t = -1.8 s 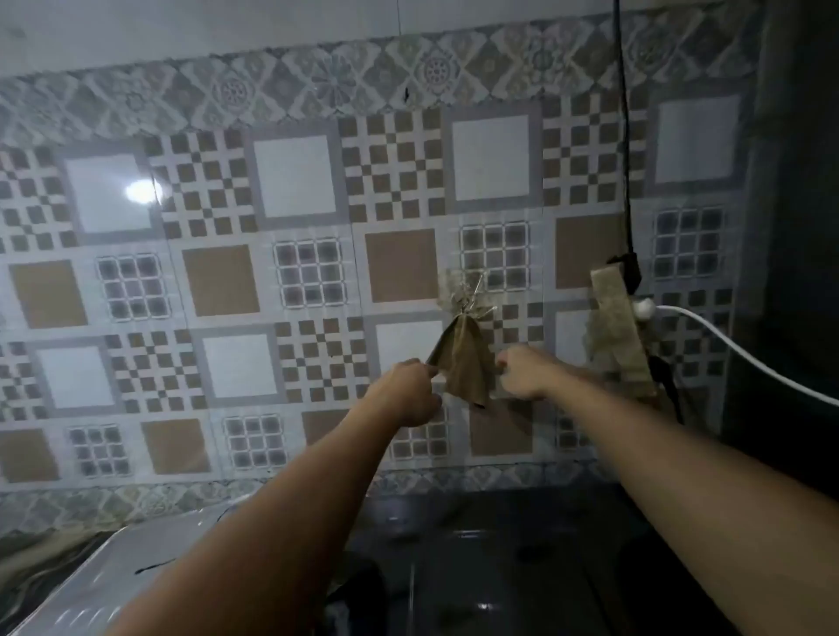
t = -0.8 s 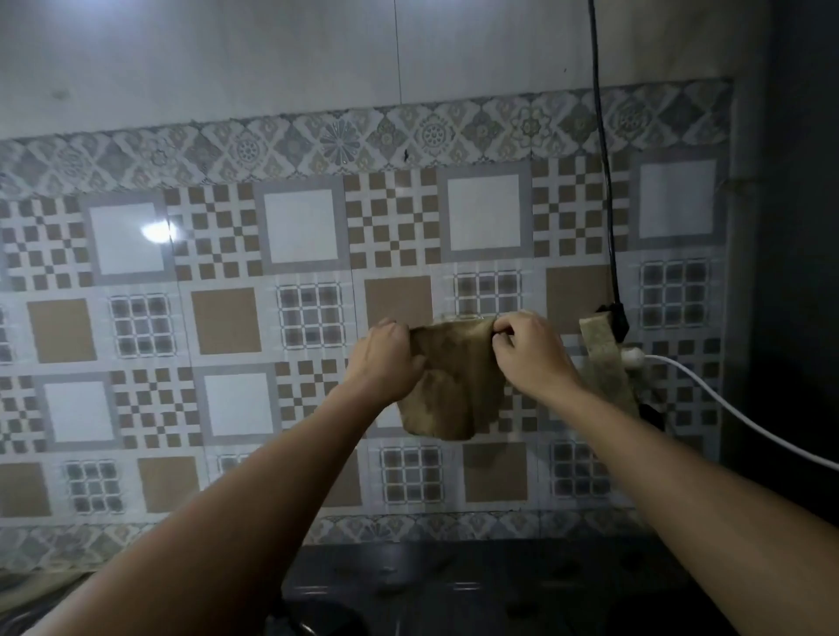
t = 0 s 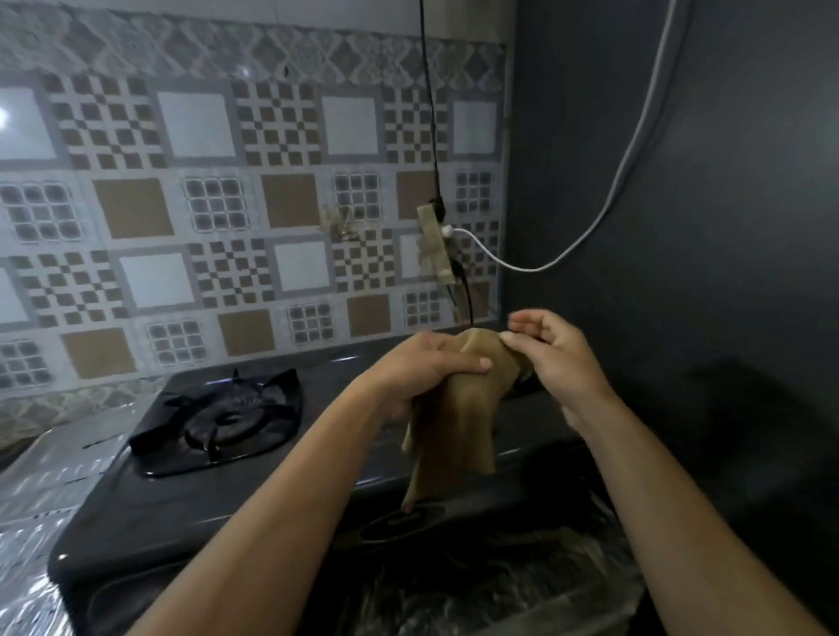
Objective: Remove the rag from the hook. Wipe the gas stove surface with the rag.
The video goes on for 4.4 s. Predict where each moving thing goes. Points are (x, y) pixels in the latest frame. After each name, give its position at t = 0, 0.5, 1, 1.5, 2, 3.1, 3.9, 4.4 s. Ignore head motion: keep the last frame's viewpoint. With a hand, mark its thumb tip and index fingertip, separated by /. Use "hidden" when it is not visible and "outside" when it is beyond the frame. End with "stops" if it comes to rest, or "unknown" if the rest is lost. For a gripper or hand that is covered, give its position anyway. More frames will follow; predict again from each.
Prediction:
brown cloth rag: (459, 409) (534, 536) (562, 591) (589, 571) (621, 544) (577, 604) (590, 566) (654, 397)
left hand: (493, 361)/(490, 362) (520, 447)/(527, 465) (505, 527)/(501, 550) (527, 511)/(495, 548) (582, 533)/(592, 546) (578, 513)/(566, 532) (596, 548)/(595, 543) (532, 513)/(508, 439)
right hand: (500, 334)/(502, 321) (568, 497)/(533, 506) (607, 522)/(604, 487) (613, 504)/(615, 498) (611, 482)/(603, 465) (587, 550)/(562, 602) (579, 525)/(551, 535) (617, 415)/(618, 412)

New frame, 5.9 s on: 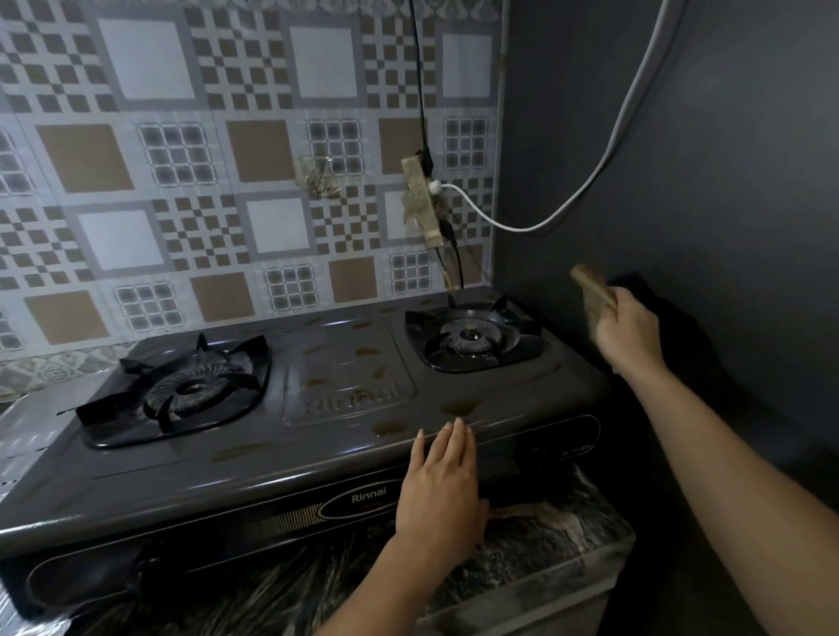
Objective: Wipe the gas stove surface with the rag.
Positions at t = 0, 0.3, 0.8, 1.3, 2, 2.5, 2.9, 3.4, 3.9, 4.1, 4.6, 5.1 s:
brown cloth rag: (595, 296) (536, 365) (583, 291) (505, 393) (549, 380) (537, 368) (494, 411) (497, 384) (577, 399) (611, 315) (549, 341) (559, 327)
left hand: (490, 483)/(470, 409) (488, 479)/(470, 407) (490, 481)/(470, 409) (491, 483)/(470, 409) (491, 479)/(468, 406) (480, 478)/(462, 400) (474, 480)/(455, 407) (478, 494)/(455, 412) (505, 436)/(478, 375) (524, 421)/(492, 365) (530, 425)/(495, 375) (531, 429)/(496, 375)
right hand: (608, 304)/(603, 294) (546, 364)/(541, 359) (598, 298)/(592, 288) (503, 393)/(496, 389) (521, 391)/(516, 376) (554, 358)/(549, 356) (470, 421)/(458, 411) (479, 381)/(477, 371) (595, 366)/(577, 366) (615, 294)/(606, 285) (560, 352)/(546, 340) (573, 325)/(556, 322)

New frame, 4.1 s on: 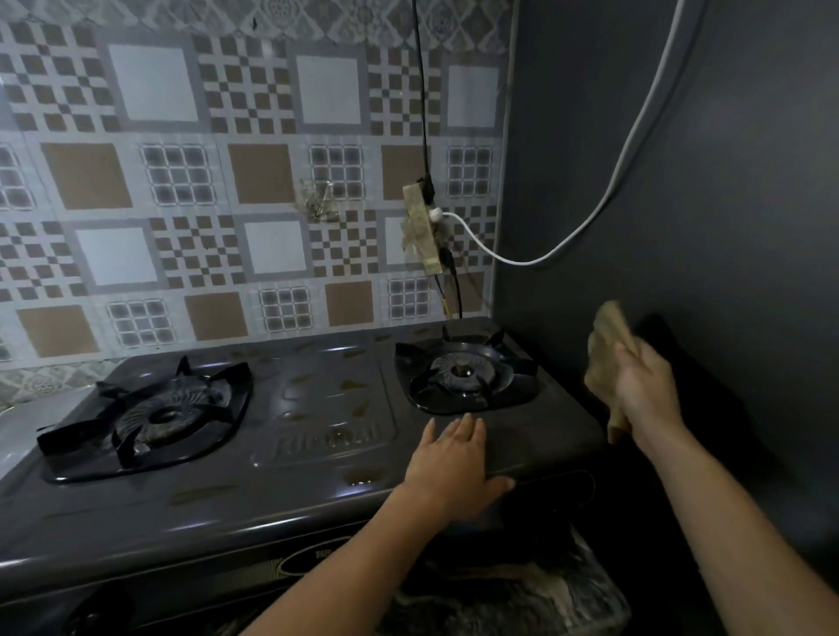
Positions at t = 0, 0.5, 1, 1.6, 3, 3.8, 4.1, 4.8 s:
brown cloth rag: (610, 363) (545, 383) (556, 369) (546, 389) (577, 346) (576, 392) (574, 434) (608, 351)
left hand: (511, 475)/(481, 409) (517, 479)/(484, 418) (518, 483)/(486, 419) (518, 484)/(488, 418) (520, 491)/(487, 419) (520, 492)/(487, 420) (516, 495)/(486, 420) (556, 466)/(528, 412)
right hand: (614, 342)/(605, 330) (556, 396)/(542, 381) (571, 369)/(553, 363) (554, 391)/(549, 383) (591, 327)/(586, 330) (596, 373)/(585, 375) (533, 445)/(527, 446) (610, 319)/(602, 311)

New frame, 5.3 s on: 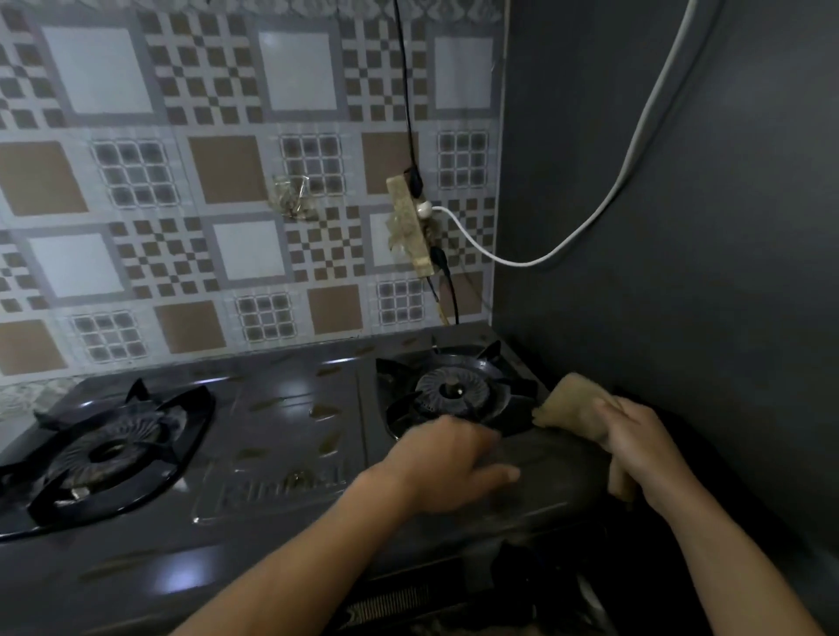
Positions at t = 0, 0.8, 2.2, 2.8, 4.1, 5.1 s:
brown cloth rag: (581, 410) (542, 371) (495, 334) (468, 328) (440, 331) (461, 333)
left hand: (516, 466)/(494, 450) (418, 405)/(385, 383) (413, 411)/(383, 382) stops
right hand: (592, 396)/(579, 397) (548, 347)/(548, 367) (497, 334)/(488, 345) (482, 326)/(470, 337) (455, 332)/(438, 333) (467, 322)/(468, 330)

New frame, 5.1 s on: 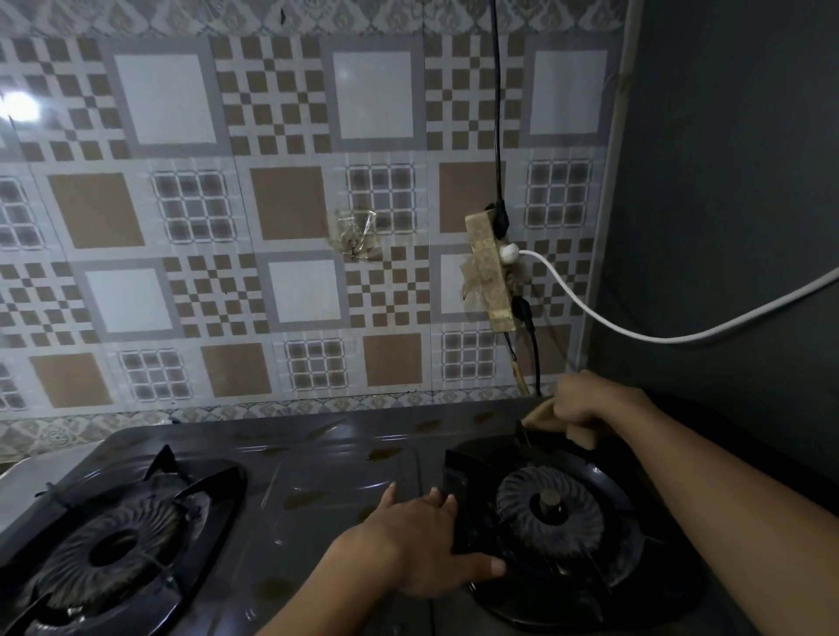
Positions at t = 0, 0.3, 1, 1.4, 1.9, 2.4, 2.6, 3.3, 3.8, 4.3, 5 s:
brown cloth rag: (553, 418) (518, 363) (504, 369) (527, 418) (488, 420) (466, 413) (513, 408) (444, 433) (414, 436) (410, 433) (401, 446)
left hand: (498, 558)/(457, 485) (500, 532)/(461, 469) (483, 512)/(450, 484) (484, 516)/(455, 483) (484, 515)/(453, 478) (485, 518)/(455, 482) (485, 516)/(454, 482) (488, 516)/(458, 481) (485, 513)/(447, 485) stops
right hand: (562, 404)/(563, 414) (538, 357)/(519, 355) (525, 357)/(512, 367) (531, 401)/(538, 415) (507, 405)/(508, 409) (487, 401)/(488, 415) (511, 396)/(520, 400) (459, 415)/(456, 426) (436, 427)/(426, 439) (428, 421)/(397, 432) (404, 436)/(407, 437)

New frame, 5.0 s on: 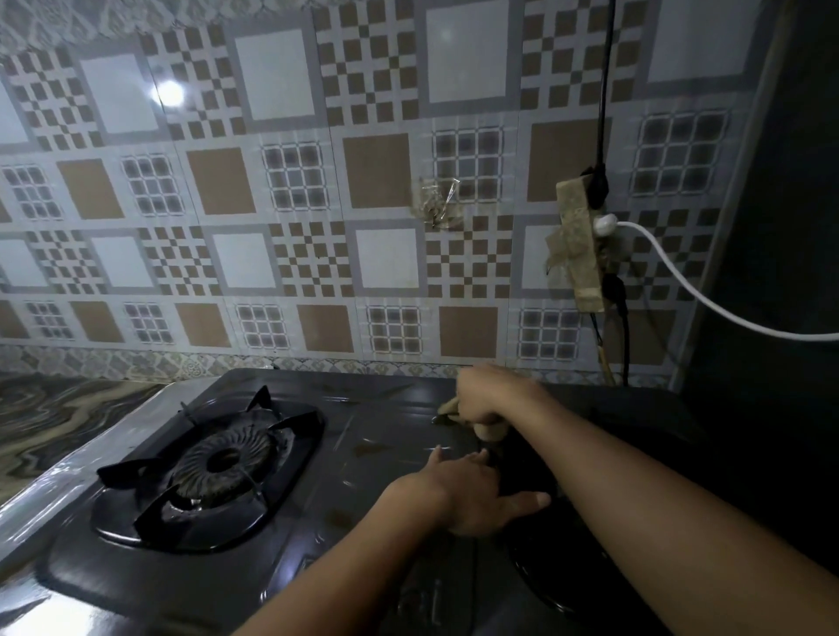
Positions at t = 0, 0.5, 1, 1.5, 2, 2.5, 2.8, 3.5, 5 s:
brown cloth rag: (465, 417) (477, 362) (426, 544) outside outside outside outside (449, 520) (423, 507)
left hand: (541, 493)/(507, 463) (531, 605)/(485, 517) outside outside outside outside outside outside outside
right hand: (469, 408)/(472, 409) (500, 352)/(484, 358) (463, 555)/(453, 522) outside outside/(390, 598) outside outside/(434, 630) (470, 528)/(473, 511) (423, 509)/(428, 522)

